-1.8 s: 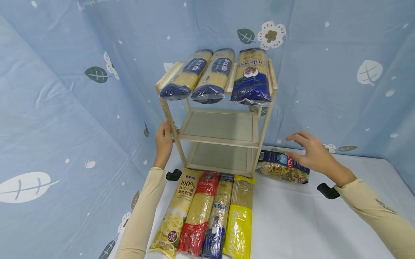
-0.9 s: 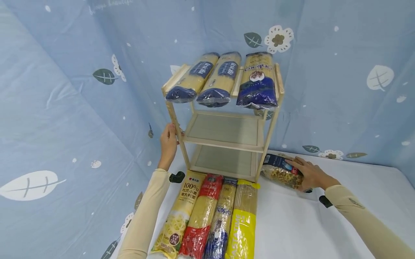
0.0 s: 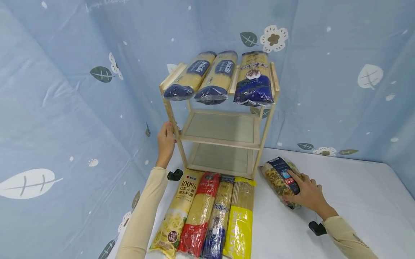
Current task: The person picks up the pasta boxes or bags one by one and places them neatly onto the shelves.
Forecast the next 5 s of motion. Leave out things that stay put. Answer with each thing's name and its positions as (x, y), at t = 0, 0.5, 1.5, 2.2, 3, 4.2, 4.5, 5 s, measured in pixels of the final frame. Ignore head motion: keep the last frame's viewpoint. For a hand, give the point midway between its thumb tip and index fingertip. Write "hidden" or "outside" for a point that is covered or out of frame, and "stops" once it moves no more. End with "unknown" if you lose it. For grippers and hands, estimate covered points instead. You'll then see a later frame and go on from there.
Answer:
bag of tricolor fusilli with dark blue label: (283, 181) (285, 201) (270, 207) (237, 158) (241, 119) (241, 125) stops
left hand: (171, 124) (171, 124) (172, 124) (171, 124) (171, 124) (172, 135) (190, 152) (227, 192)
right hand: (285, 185) (284, 207) (273, 211) (238, 160) (236, 113) (246, 121) (271, 105) (273, 102)

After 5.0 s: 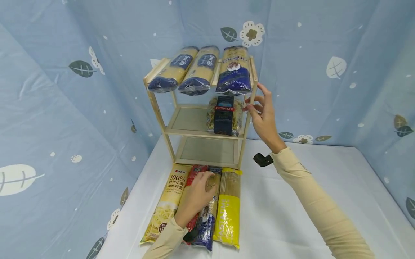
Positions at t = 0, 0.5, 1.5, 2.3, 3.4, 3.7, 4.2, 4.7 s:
bright yellow and clear spaghetti pack: (229, 205) (230, 202) (232, 209) (208, 198) (179, 141) (183, 128) (183, 117) (187, 117)
left hand: (215, 182) (239, 216) (241, 215) (214, 203) (180, 145) (184, 129) (186, 115) (190, 118)

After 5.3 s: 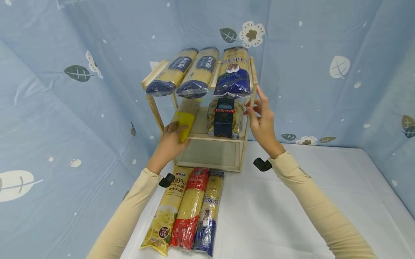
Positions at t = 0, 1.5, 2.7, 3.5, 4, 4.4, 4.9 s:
narrow blue and clear spaghetti pack: (209, 209) (211, 206) (216, 201) (223, 165) (225, 157) (228, 154) (228, 157)
left hand: (187, 133) (218, 210) (220, 201) (226, 165) (228, 154) (230, 153) (231, 151)

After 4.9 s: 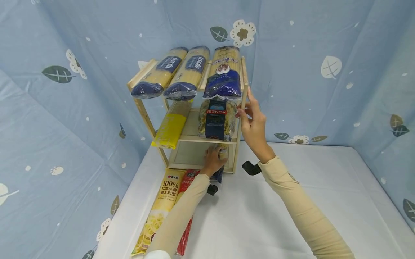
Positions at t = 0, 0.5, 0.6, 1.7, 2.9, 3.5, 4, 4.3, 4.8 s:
red spaghetti pack: (182, 201) (182, 201) (182, 201) (185, 212) (183, 209) (180, 195) (184, 183) (188, 174) (194, 162)
left hand: (223, 153) (222, 154) (221, 155) (194, 199) (186, 214) (182, 200) (187, 187) (191, 178) (197, 165)

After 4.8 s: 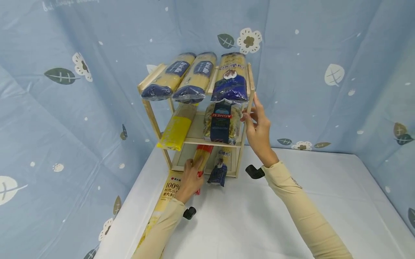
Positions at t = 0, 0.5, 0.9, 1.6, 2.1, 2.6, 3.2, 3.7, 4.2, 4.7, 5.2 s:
pale gold pasta pack printed 100%: (160, 209) (160, 209) (160, 209) (160, 209) (160, 209) (160, 209) (163, 214) (163, 215) (162, 213) (166, 207) (172, 190)
left hand: (201, 166) (206, 159) (208, 157) (205, 165) (192, 175) (176, 194) (170, 216) (165, 214) (163, 213) (165, 208) (170, 192)

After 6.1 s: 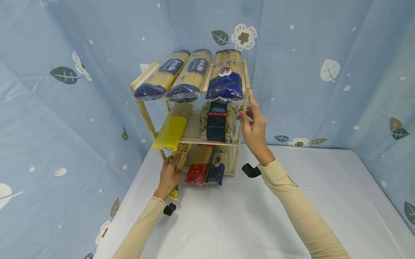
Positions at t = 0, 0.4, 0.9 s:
left hand: (178, 163) (183, 155) (185, 155)

